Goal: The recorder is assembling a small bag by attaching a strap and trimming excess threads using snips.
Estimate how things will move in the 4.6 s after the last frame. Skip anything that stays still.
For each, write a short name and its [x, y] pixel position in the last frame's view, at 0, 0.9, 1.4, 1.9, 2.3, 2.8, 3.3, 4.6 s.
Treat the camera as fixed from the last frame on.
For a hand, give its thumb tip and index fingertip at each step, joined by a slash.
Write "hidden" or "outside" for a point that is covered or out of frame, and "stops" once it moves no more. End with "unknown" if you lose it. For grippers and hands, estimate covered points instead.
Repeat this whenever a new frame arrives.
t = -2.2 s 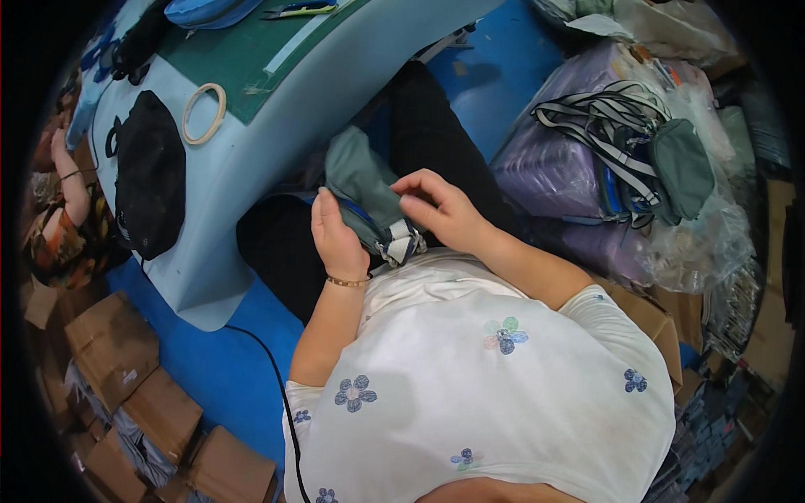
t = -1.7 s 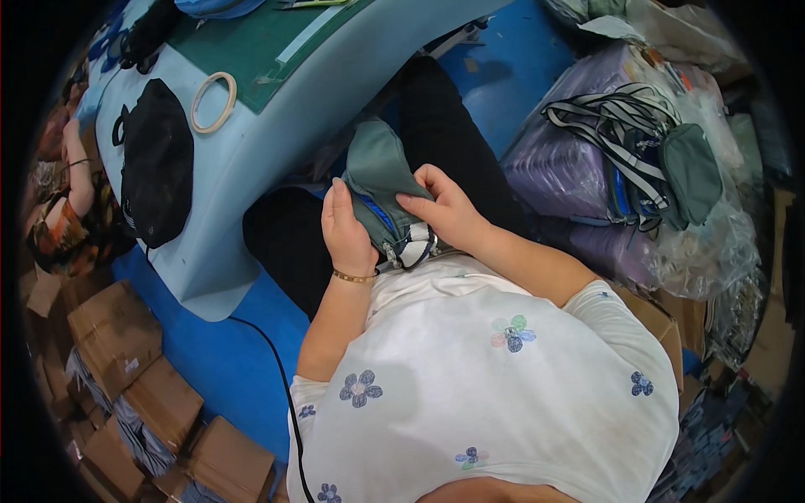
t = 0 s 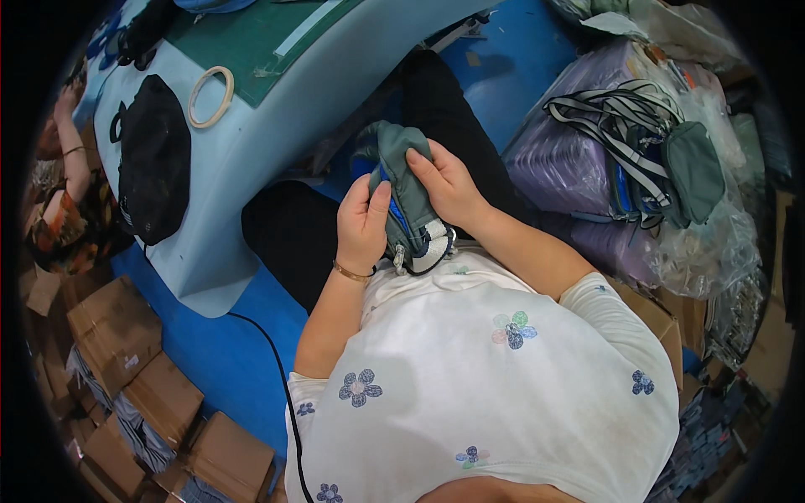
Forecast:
grey-green and blue bag with striped strap: [402, 195] [401, 199] [406, 197] [397, 192] [371, 200] [279, 296] [356, 223] [352, 213]
thread snips with blue and yellow handles: outside outside outside outside outside outside outside [390, 139]
left hand: [388, 185]/[391, 185] [376, 172]/[381, 185] [386, 178]/[381, 189] [370, 188]/[361, 182] [367, 251]/[373, 229] [310, 349]/[309, 346] [364, 270]/[368, 258] [366, 258]/[365, 247]
right hand: [410, 153]/[397, 157] [402, 153]/[385, 166] [407, 148]/[390, 158] [409, 166]/[395, 184] [389, 174]/[371, 194] [286, 261]/[283, 290] [379, 205]/[377, 224] [405, 151]/[394, 137]

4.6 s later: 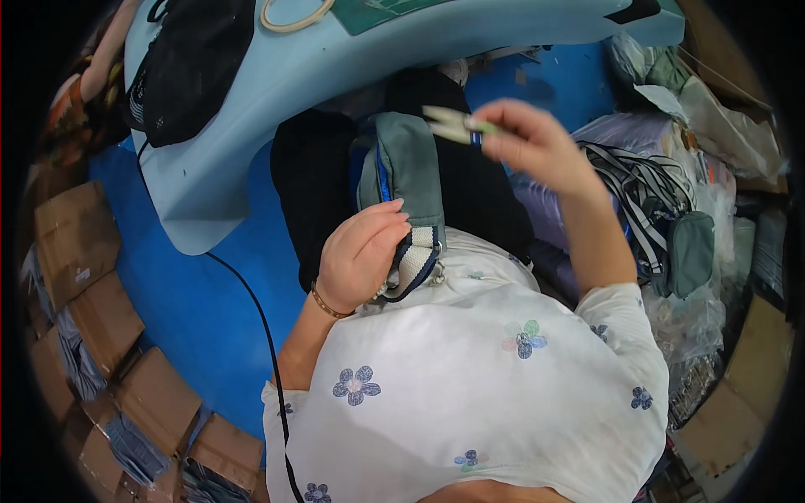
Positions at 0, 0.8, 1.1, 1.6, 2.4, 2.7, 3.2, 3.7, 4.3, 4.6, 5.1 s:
grey-green and blue bag with striped strap: [400, 186] [410, 179] [413, 180] [415, 178] [409, 183] [408, 191] [423, 186] [412, 180] [406, 168] [407, 180] [373, 200]
thread snips with blue and yellow handles: [468, 128] [470, 221] [471, 222] [472, 218] [469, 154] [466, 162] [484, 147] [450, 111] [527, 102] [530, 129] [483, 106]
left hand: [398, 237]/[405, 226] [405, 214]/[415, 204] [409, 219]/[422, 207] [411, 216]/[426, 202] [300, 188]/[294, 180] [365, 175]/[346, 152] [404, 170]/[394, 128] [367, 162]/[358, 126] [356, 130]/[351, 137] [338, 149]/[340, 149] [304, 175]/[312, 161]
right hand: [483, 147]/[472, 128] [480, 233]/[470, 204] [481, 235]/[472, 209] [482, 231]/[476, 207] [432, 183]/[451, 171] [428, 190]/[446, 181] [449, 161]/[454, 152] [430, 134]/[422, 122] [482, 117]/[489, 109] [483, 152]/[502, 133] [453, 131]/[450, 117]

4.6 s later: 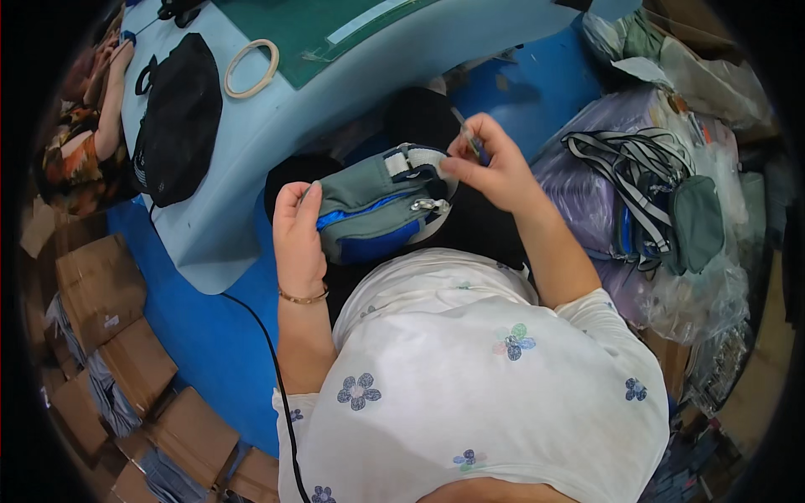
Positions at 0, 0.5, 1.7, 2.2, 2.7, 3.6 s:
grey-green and blue bag with striped strap: [377, 205] [353, 228] [354, 190] [363, 213] [365, 213] [408, 210]
thread snips with blue and yellow handles: [469, 136] [424, 124] [452, 167] [462, 171] [487, 172] hidden
left hand: [314, 187]/[317, 187] [291, 213]/[296, 200] [390, 205]/[384, 206] [276, 181]/[270, 181] [279, 163]/[291, 151] [389, 213]/[382, 206]
right hand: [443, 167]/[461, 144] [414, 152]/[413, 139] [426, 199]/[433, 174] [437, 202]/[438, 178] [465, 198]/[470, 181] [460, 191]/[450, 152]

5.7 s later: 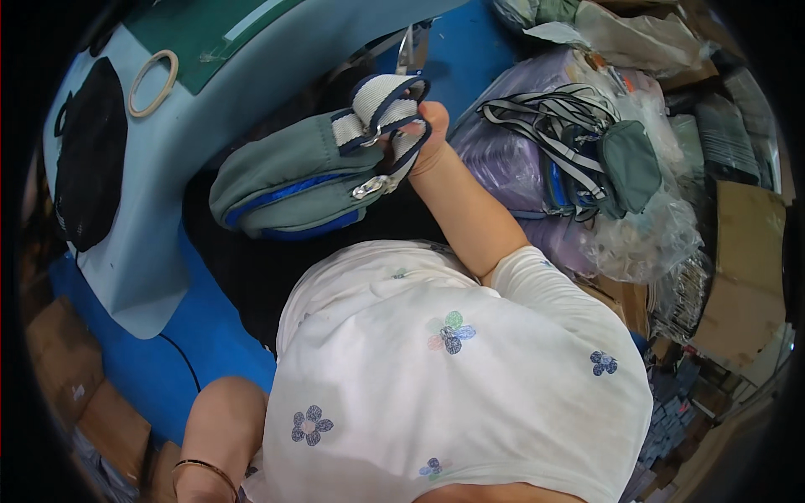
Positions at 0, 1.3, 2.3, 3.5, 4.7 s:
grey-green and blue bag with striped strap: [304, 174] [313, 226] [317, 241] [322, 239] [314, 238]
thread snips with blue and yellow handles: [413, 60] [395, 120] [356, 179] [371, 197] [384, 205]
left hand: outside [307, 219]/[302, 189] [307, 210]/[307, 198] [319, 212]/[321, 198] [318, 251]/[317, 225]
right hand: [419, 107]/[386, 90] [367, 146]/[371, 136] [367, 193]/[355, 158] [385, 207]/[369, 185] [361, 231]/[370, 204]

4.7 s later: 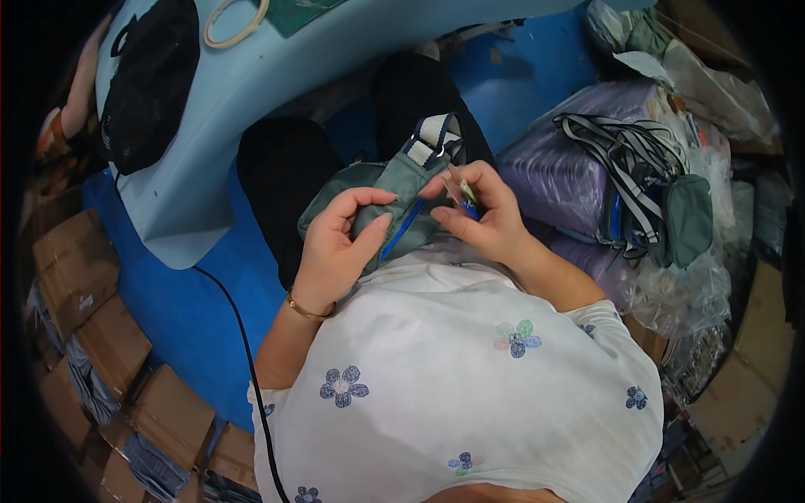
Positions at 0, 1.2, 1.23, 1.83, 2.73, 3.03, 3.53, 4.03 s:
grey-green and blue bag with striped strap: [384, 211] [390, 196] [390, 197] [387, 200] [380, 192] [375, 189] [380, 189] [384, 188]
thread snips with blue and yellow handles: [464, 197] [443, 187] [442, 188] [448, 179] [453, 198] [456, 196] [449, 189] [444, 193]
left hand: [384, 225]/[389, 199] [399, 196]/[376, 192] [400, 197]/[377, 192] [402, 192]/[392, 180] [409, 202]/[415, 200] [417, 205]/[401, 212] [404, 196]/[420, 187] [395, 192]/[411, 185]
right hand: [435, 217]/[450, 193] [411, 219]/[427, 193] [411, 219]/[427, 193] [420, 203]/[437, 186] [444, 205]/[444, 196] [423, 213]/[439, 197] [415, 213]/[433, 197] [409, 212]/[424, 196]

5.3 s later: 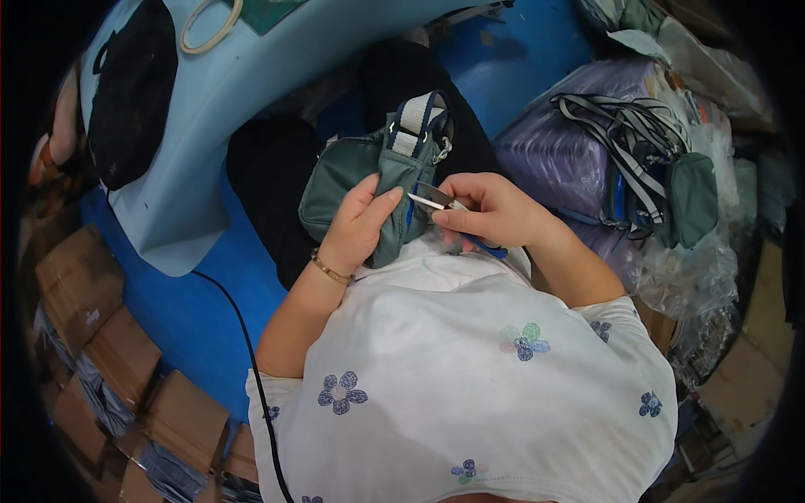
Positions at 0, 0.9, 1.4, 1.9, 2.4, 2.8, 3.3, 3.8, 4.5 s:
thread snips with blue and yellow handles: [453, 211] [454, 217] [446, 215] [457, 207] [459, 228] [460, 229] [458, 228] [453, 222] [460, 230]
left hand: [396, 191]/[412, 178] [401, 191]/[414, 182] [396, 187]/[413, 177] [404, 213]/[402, 214] [402, 207]/[397, 213] [406, 212]/[393, 218] [402, 211]/[397, 216] [402, 204]/[405, 206] [404, 210]/[397, 215]
right hand: [438, 221]/[440, 219] [436, 226]/[440, 229] [429, 224]/[432, 223] [439, 212]/[439, 210] [445, 238]/[439, 238] [445, 238]/[443, 240] [443, 240]/[442, 243] [435, 232]/[437, 217] [440, 234]/[448, 246]

